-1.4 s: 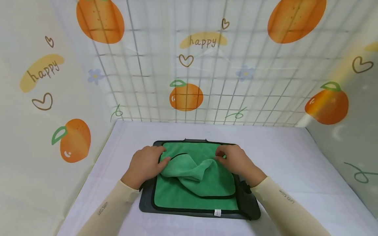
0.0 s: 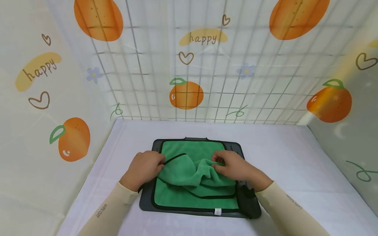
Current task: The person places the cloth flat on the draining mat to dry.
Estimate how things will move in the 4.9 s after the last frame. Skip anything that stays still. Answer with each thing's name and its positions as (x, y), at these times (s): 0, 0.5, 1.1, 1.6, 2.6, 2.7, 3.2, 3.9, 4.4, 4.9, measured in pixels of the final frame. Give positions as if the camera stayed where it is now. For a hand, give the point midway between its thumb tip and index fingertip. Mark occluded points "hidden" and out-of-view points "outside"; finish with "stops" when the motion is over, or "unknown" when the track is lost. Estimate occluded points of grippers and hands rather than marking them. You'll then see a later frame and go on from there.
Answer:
green cloth with black trim: (198, 174) (197, 169) (197, 164) (195, 162) (195, 170) (195, 173) (199, 181) (200, 181) (200, 184) (199, 177)
left hand: (175, 164) (172, 161) (168, 152) (169, 167) (165, 172) (163, 175) (166, 197) (207, 144) (206, 155) (192, 149)
right hand: (223, 163) (234, 155) (225, 157) (214, 184) (243, 169) (248, 169) (254, 179) (244, 175) (245, 172) (239, 149)

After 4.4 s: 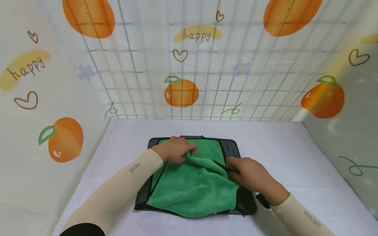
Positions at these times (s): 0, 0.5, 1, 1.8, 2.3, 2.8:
green cloth with black trim: (196, 182) (195, 175) (191, 170) stops
left hand: (202, 154) (188, 148) (170, 137) (167, 148) (168, 196) (163, 201)
right hand: (240, 169) (235, 147) (227, 135) (236, 159) (232, 180) (241, 184)

